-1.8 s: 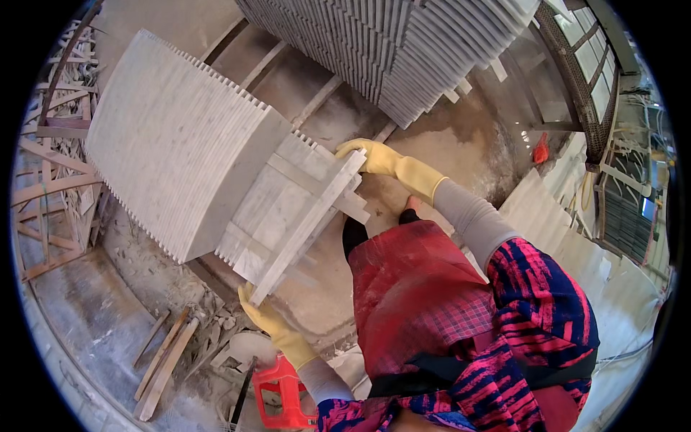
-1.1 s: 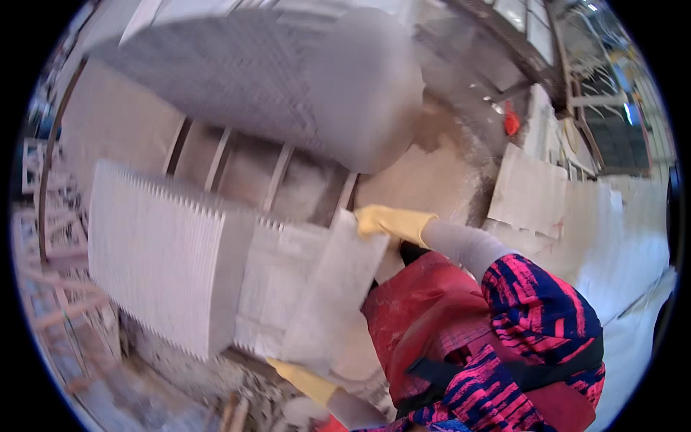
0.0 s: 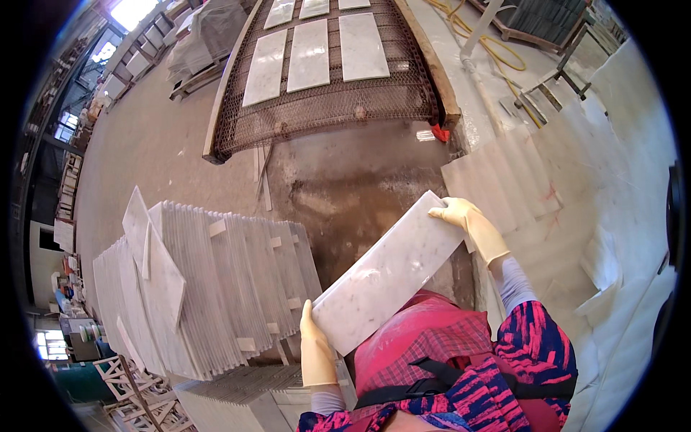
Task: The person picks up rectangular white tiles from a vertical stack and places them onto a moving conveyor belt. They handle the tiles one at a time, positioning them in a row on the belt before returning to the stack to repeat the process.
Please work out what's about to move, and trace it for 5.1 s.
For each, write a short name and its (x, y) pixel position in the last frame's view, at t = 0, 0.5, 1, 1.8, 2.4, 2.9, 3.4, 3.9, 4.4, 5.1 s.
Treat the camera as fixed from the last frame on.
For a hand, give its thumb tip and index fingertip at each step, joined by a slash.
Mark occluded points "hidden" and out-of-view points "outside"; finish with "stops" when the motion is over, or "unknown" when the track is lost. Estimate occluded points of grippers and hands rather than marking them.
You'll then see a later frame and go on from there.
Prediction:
white rectangular marble tile: (387, 272) (358, 213) (323, 182) (333, 188) (321, 169) (321, 171) (317, 170) stops
left hand: (307, 301)/(323, 301) (283, 263)/(299, 264) (294, 264)/(309, 259) (300, 256)/(315, 252) (300, 235)/(303, 242) (288, 243)/(309, 234) (318, 243)/(298, 240) (282, 241)/(298, 230) (287, 239)/(308, 225) (290, 234)/(312, 222)
right hand: (431, 213)/(441, 207) (384, 149)/(394, 142) (300, 115)/(311, 111) (331, 97)/(333, 98) (329, 195)/(335, 202) (330, 198)/(334, 203) (331, 204)/(337, 216) (334, 203)/(332, 218) (326, 209)/(333, 219) (329, 207)/(344, 222)

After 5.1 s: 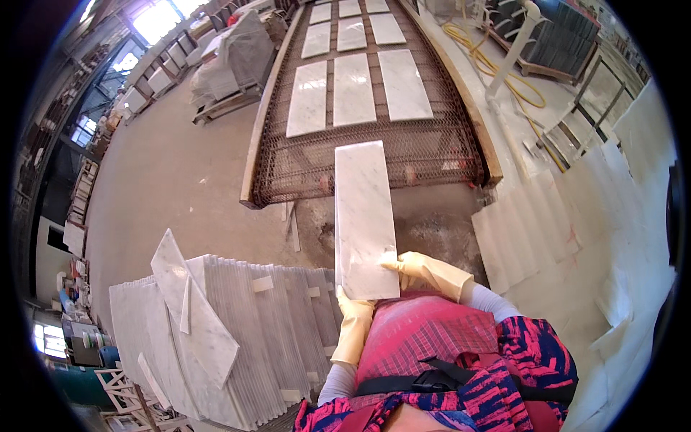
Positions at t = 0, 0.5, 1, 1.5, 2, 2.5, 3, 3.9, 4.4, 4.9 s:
white rectangular marble tile: (366, 219) (368, 217) (369, 215) (378, 213) (377, 210) (376, 208) (384, 205) stops
white rectangular marble tile: hidden hidden (342, 236) (349, 234) (350, 234) (350, 232) (356, 228) (355, 228) (355, 230) (356, 224)
left hand: (337, 286)/(357, 273) (342, 283)/(356, 274) (342, 281)/(357, 273) (345, 279)/(355, 273) (343, 276)/(357, 270) (366, 276)/(351, 270) (344, 271)/(360, 263) (340, 268)/(353, 263) (339, 270)/(350, 263) (371, 261)/(376, 257)
right hand: (383, 265)/(393, 277) (386, 260)/(393, 275) (389, 257)/(395, 271) (401, 250)/(403, 261) (401, 249)/(397, 254) (397, 249)/(395, 255) (413, 242)/(411, 246) (419, 234)/(415, 240) (418, 234)/(413, 239) (414, 231)/(410, 237)

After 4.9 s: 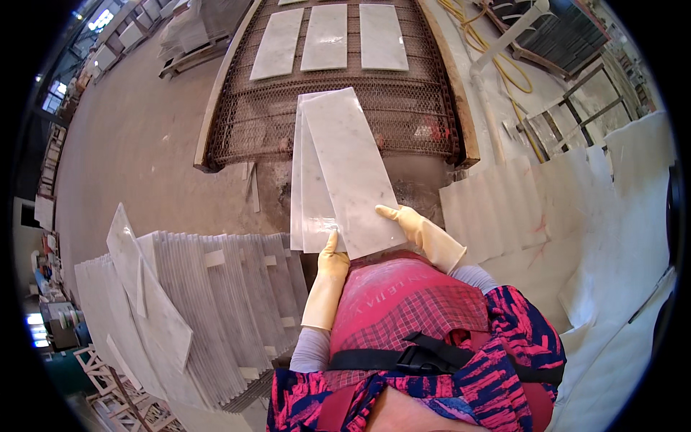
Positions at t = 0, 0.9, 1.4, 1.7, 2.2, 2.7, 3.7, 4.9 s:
white rectangular marble tile: (352, 172) (354, 161) (405, 142) (418, 145) (414, 151) (409, 148) (401, 141) (402, 131)
white rectangular marble tile: (316, 192) (315, 184) (326, 164) (329, 162) (328, 158) (326, 157) (327, 155) (327, 146)
white rectangular marble tile: (297, 184) (298, 178) (295, 175) (292, 175) (293, 170) (292, 170) (291, 170) (291, 162)
left hand: (330, 233)/(336, 228) (330, 229)/(341, 222) (327, 224)/(334, 220) (327, 226)/(334, 221) (324, 224)/(332, 218) (322, 225)/(329, 217) (324, 217)/(331, 213) (321, 204)/(326, 201)
right hand: (378, 207)/(374, 211) (379, 200)/(372, 202) (406, 192)/(396, 189) (412, 194)/(402, 190) (412, 193)/(407, 198) (405, 192)/(400, 198) (407, 189)/(401, 196) (410, 183)/(403, 191)

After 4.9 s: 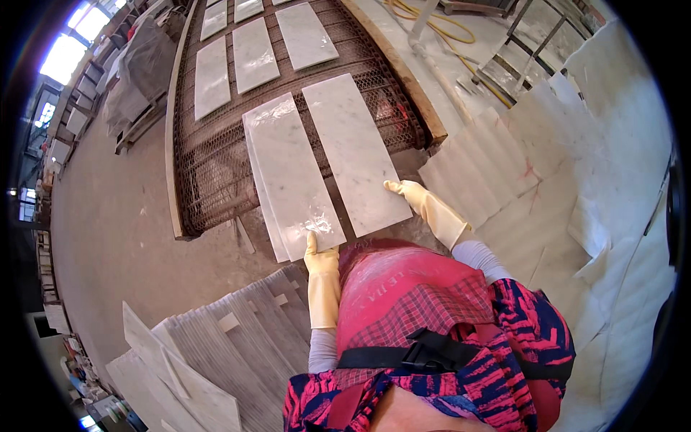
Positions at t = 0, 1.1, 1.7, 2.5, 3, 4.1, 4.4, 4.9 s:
white rectangular marble tile: (355, 153) (337, 133) stops
white rectangular marble tile: (293, 174) (289, 173) (288, 168) (291, 157) (294, 153) (258, 165) (230, 173) (224, 187)
white rectangular marble tile: (265, 203) (262, 196) (270, 212) (270, 199) (278, 194) (278, 121) (277, 152) (277, 152)
left hand: (308, 233)/(312, 228) (288, 245)/(299, 224) (299, 234)/(305, 222) (288, 228)/(297, 220) (296, 222)/(301, 213) (317, 217)/(327, 209) (277, 243)/(282, 235) (245, 248)/(247, 239)
right hand: (386, 182)/(382, 191) (407, 166)/(402, 167) (345, 203)/(349, 192) (338, 178)/(342, 182) (341, 172)/(339, 173) (301, 167)/(303, 174) (262, 189)/(261, 193) (287, 233)/(282, 234)

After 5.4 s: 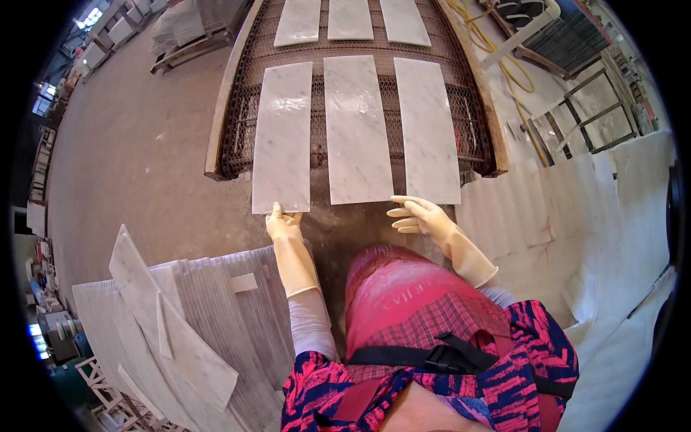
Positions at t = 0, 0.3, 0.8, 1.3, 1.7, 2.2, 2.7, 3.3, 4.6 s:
white rectangular marble tile: (282, 136) (286, 131) (286, 131) (286, 131) (286, 131) (286, 131) (286, 131) (283, 124) (279, 119)
left hand: (274, 204)/(273, 199) (293, 202)/(304, 192) (343, 190)/(351, 184) (339, 189)/(345, 185) (335, 190)/(343, 185) (312, 248)/(320, 238) (301, 239)/(309, 229) (287, 189)/(293, 185) (311, 269)/(318, 262)
right hand: (409, 201)/(395, 199) (406, 203)/(393, 202) (418, 211)/(405, 209) (428, 211)/(415, 208) (428, 199)/(411, 201) (408, 181)/(399, 183) (409, 183)/(403, 183) (411, 184)/(402, 186) (415, 175)/(402, 179)

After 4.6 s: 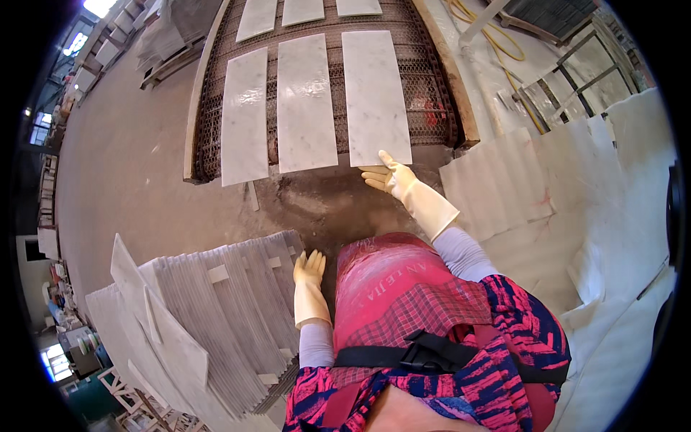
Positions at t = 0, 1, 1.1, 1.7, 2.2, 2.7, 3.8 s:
left hand: (296, 257)/(303, 250) (368, 349)/(369, 346) (374, 347)/(375, 343) (384, 373)/(383, 369) (421, 395)/(423, 390) (377, 419)/(376, 414) outside
right hand: (382, 152)/(371, 158) (431, 229)/(432, 235) (449, 232)/(451, 236) (425, 263)/(427, 259) (365, 311)/(366, 299) (346, 338)/(349, 332) (277, 401)/(265, 388)

